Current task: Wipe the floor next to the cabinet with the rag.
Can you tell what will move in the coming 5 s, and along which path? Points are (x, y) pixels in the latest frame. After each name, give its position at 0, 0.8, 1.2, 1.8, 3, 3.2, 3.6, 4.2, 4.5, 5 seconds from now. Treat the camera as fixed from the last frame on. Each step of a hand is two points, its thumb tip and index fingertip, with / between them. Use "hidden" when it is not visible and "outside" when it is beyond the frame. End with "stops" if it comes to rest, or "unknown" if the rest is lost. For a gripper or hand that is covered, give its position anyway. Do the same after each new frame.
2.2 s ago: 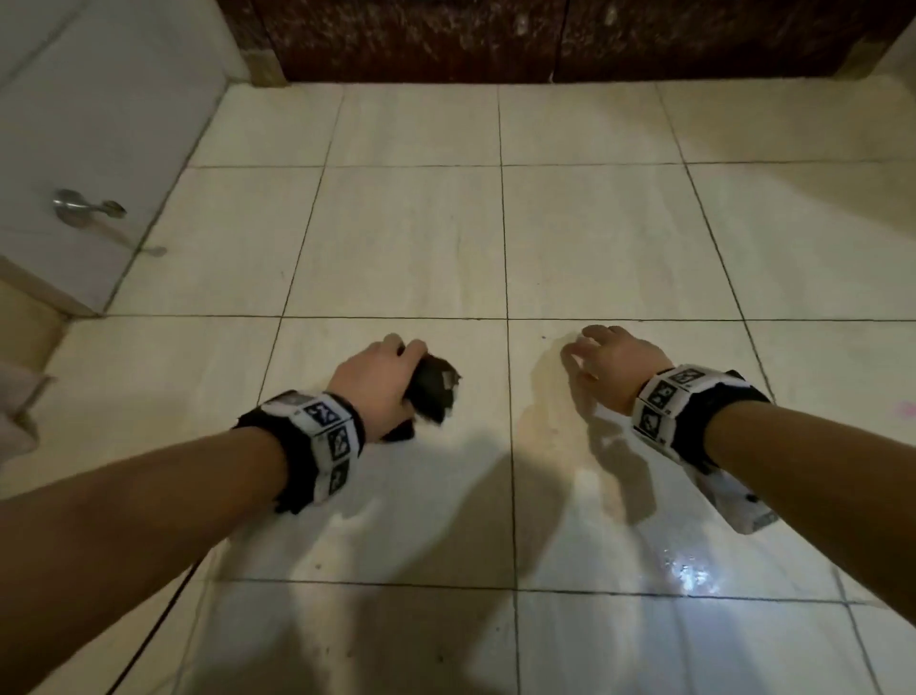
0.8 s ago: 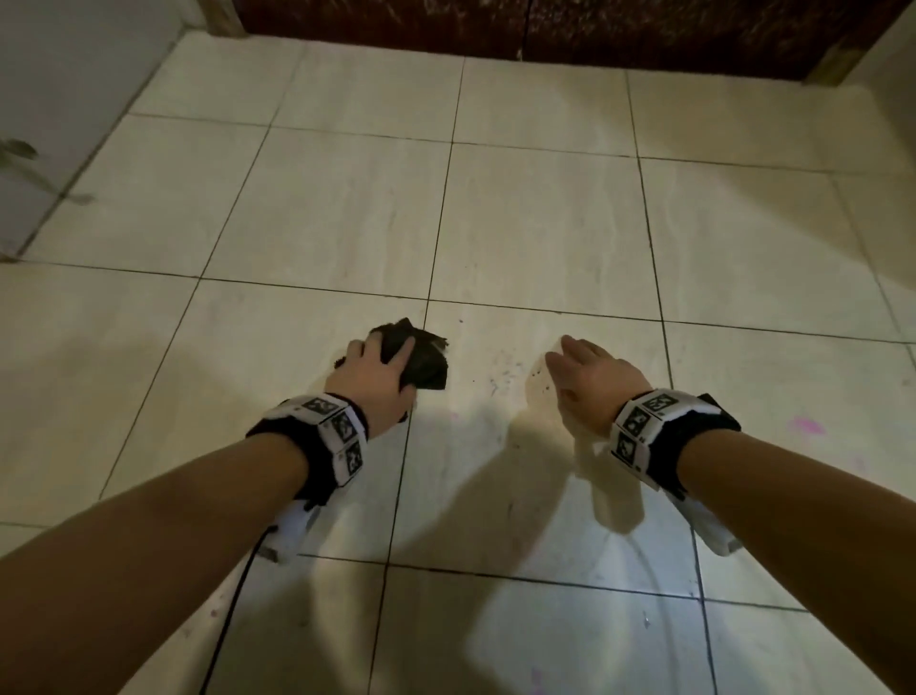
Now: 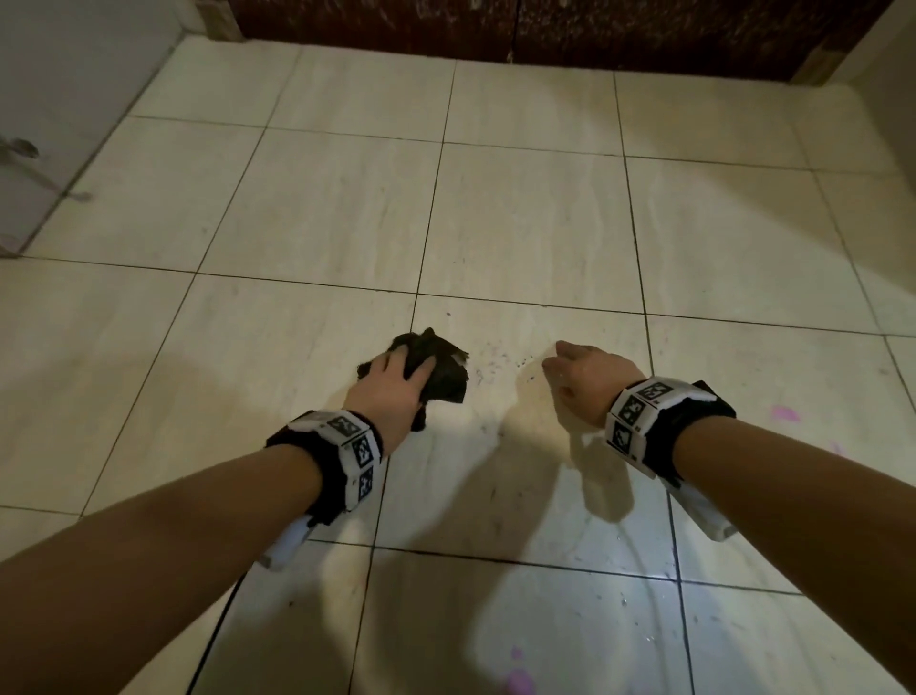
dark cleaning rag: (429, 370) (421, 439) (466, 306) (485, 316) (633, 305) (584, 347) (593, 341) (594, 396) (586, 463) (665, 453)
left hand: (421, 395)/(433, 348) (379, 466)/(380, 346) (377, 469)/(379, 349) (376, 468)/(380, 348) (373, 469)/(379, 346) (373, 469)/(379, 346) (371, 468)/(378, 347) (374, 467)/(383, 352) (373, 478)/(386, 361) (372, 475)/(382, 368)
right hand: (562, 382)/(552, 372) (436, 445)/(393, 408) (471, 336)/(463, 288) (492, 343)/(479, 297) (638, 327)/(635, 284) (591, 384)/(580, 332) (606, 381)/(587, 331) (612, 431)/(589, 380) (591, 487)/(572, 439) (660, 476)/(662, 427)

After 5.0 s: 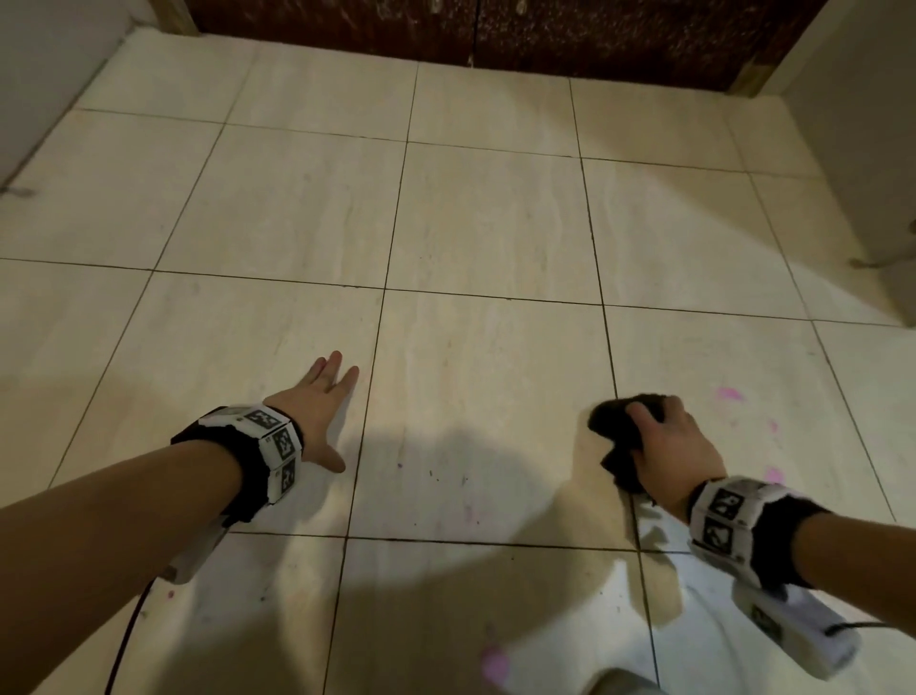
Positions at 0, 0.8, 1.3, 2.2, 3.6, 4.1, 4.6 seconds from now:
dark cleaning rag: (624, 433) (410, 459) (385, 388) (457, 581) (563, 513) (588, 443) (621, 452)
left hand: (344, 466)/(352, 361) (305, 477)/(326, 364) (295, 476)/(329, 364) (372, 415)/(384, 371) (435, 403)/(451, 396) (481, 367)/(497, 356) (596, 450)/(640, 413)
right hand: (620, 454)/(621, 409) (418, 490)/(397, 451) (401, 413)/(372, 370) (487, 614)/(450, 580) (589, 577)/(556, 524) (617, 445)/(585, 410) (763, 408)/(741, 358)

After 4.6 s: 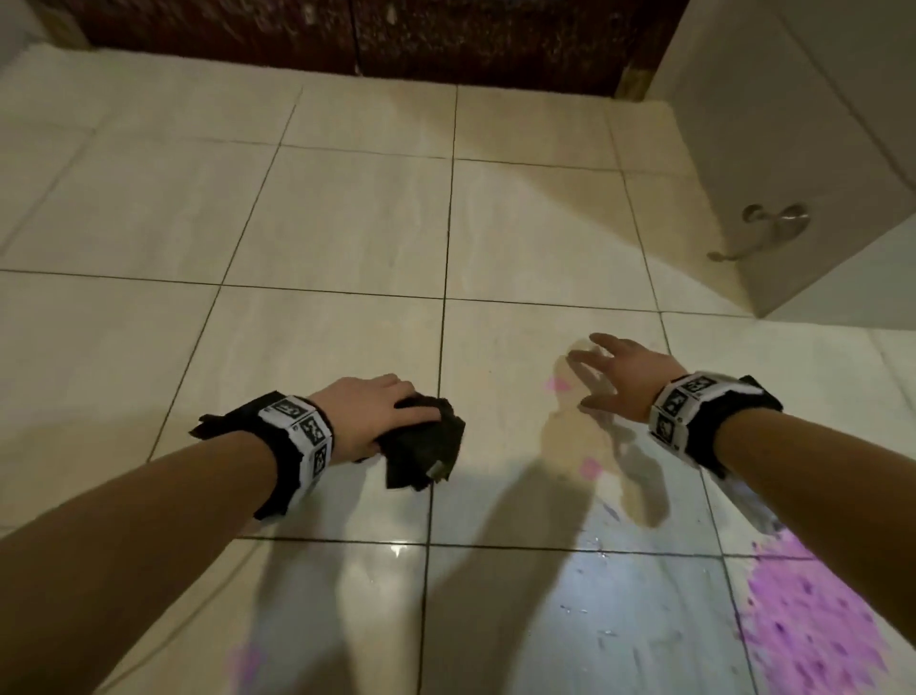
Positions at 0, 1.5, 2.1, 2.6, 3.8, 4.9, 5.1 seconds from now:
dark cleaning rag: (422, 443) (466, 457) (446, 442) (534, 299) (600, 335) (515, 541) (614, 429)
left hand: (395, 440)/(447, 403) (415, 480)/(476, 441) (399, 448)/(413, 338) (398, 471)/(408, 352) (404, 480)/(422, 357) (405, 478)/(425, 362) (404, 477)/(423, 370)
right hand: (582, 396)/(570, 347) (599, 396)/(599, 388) (462, 469)/(425, 420) (535, 330)/(539, 289) (607, 352)/(598, 313) (551, 604)/(509, 540) (629, 463)/(613, 413)

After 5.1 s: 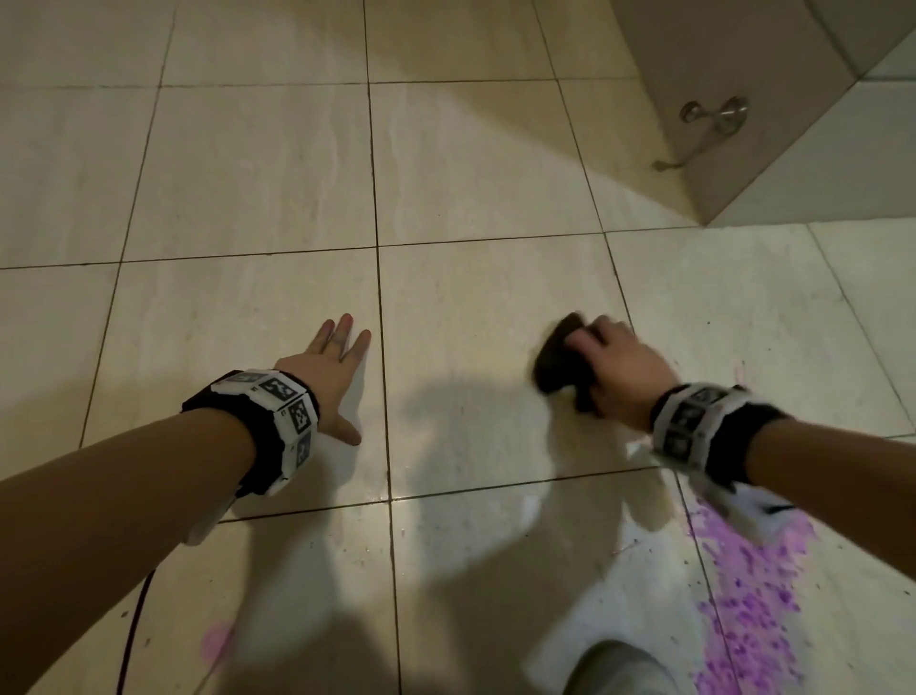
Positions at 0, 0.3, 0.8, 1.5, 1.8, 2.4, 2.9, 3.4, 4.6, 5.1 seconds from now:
dark cleaning rag: (565, 361) (553, 439) (662, 379) (461, 308) (408, 297) (479, 378) (527, 396) (569, 351) (588, 321) (579, 324)
left hand: (359, 440)/(364, 328) (364, 439)/(363, 331) (395, 449)/(398, 342) (366, 462)/(342, 341) (359, 448)/(336, 351) (388, 357)/(411, 338) (503, 411)/(524, 378) (543, 348)/(577, 313) (603, 333)/(585, 324) (579, 325)/(573, 308)
right hand: (582, 393)/(562, 345) (584, 499)/(558, 437) (678, 401)/(670, 354) (482, 332)/(466, 290) (420, 334)/(411, 284) (512, 423)/(487, 395) (701, 433)/(696, 414) (774, 431)/(764, 411) (728, 327)/(723, 280) (732, 330)/(723, 279)

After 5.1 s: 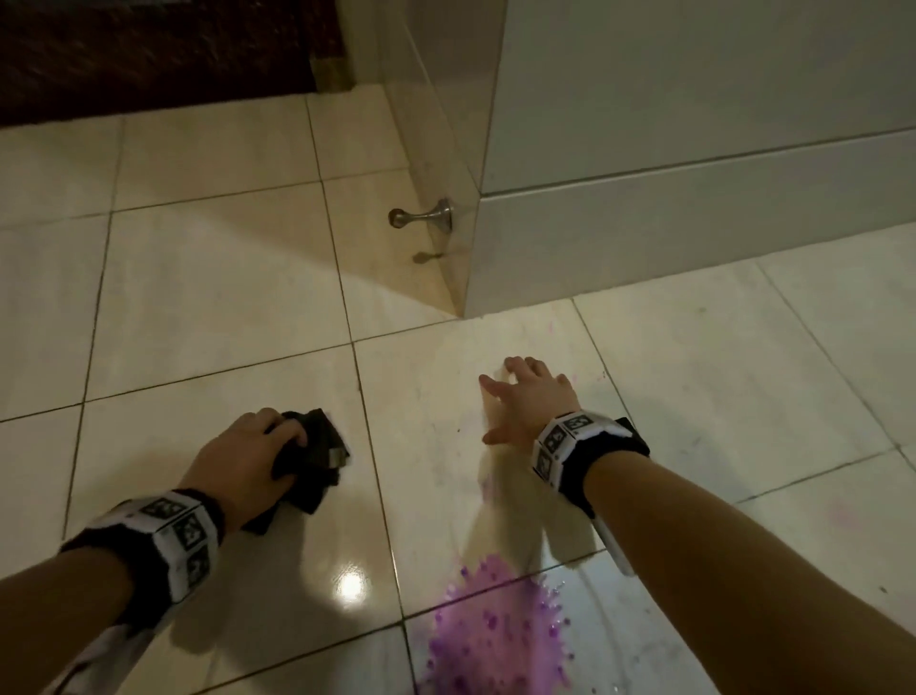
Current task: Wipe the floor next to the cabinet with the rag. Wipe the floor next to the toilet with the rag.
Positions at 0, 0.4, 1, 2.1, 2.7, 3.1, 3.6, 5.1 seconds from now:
dark cleaning rag: (308, 459) (395, 386) (363, 399) (499, 333) (525, 364) (481, 458) (456, 561) (560, 476)
left hand: (302, 463)/(304, 440) (386, 397)/(395, 357) (356, 489)/(315, 375) (356, 491)/(316, 375) (360, 563)/(347, 430) (360, 565)/(342, 426) (360, 562)/(346, 424) (429, 548)/(427, 444)
right hand: (483, 434)/(480, 374) (498, 429)/(484, 375) (385, 405)/(346, 373) (511, 356)/(511, 323) (532, 402)/(531, 354) (513, 514)/(485, 457) (495, 643)/(466, 575) (578, 507)/(553, 447)

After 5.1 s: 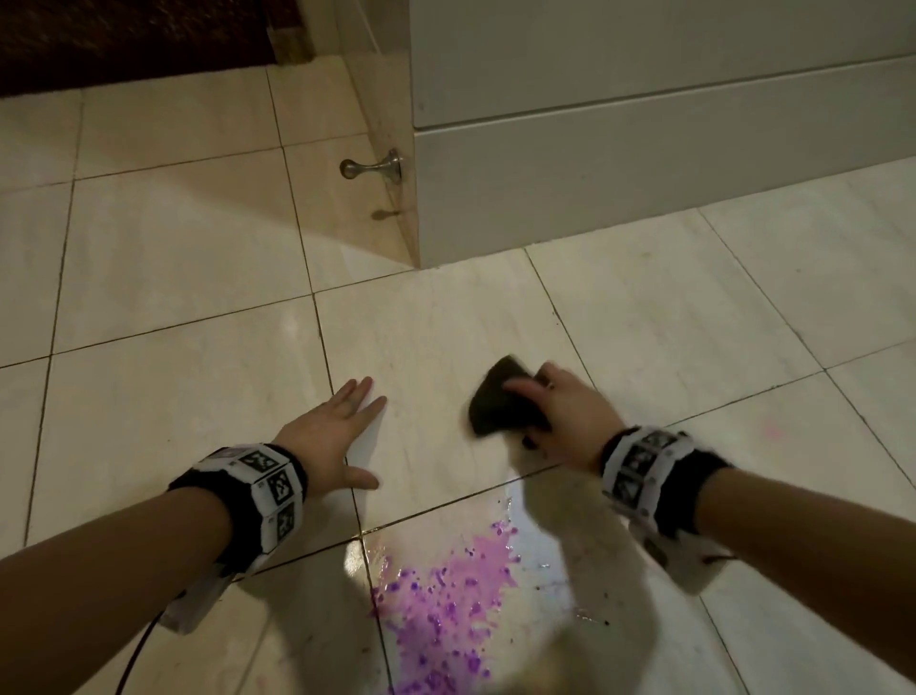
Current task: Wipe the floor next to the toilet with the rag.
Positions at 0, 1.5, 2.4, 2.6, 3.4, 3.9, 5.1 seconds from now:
dark cleaning rag: (505, 401) (511, 500) (622, 318) (605, 279) (585, 243) (578, 235) (632, 258)
left hand: (384, 473)/(382, 381) (427, 412)/(432, 375) (433, 382)/(439, 345) (386, 372)/(386, 326) (534, 368)/(498, 286) (532, 371)/(501, 288) (542, 396)/(503, 316)
right hand: (522, 427)/(499, 376) (527, 520)/(495, 463) (648, 347)/(616, 292) (630, 305)/(602, 261) (598, 266)/(596, 230) (561, 252)/(557, 238) (648, 282)/(625, 249)

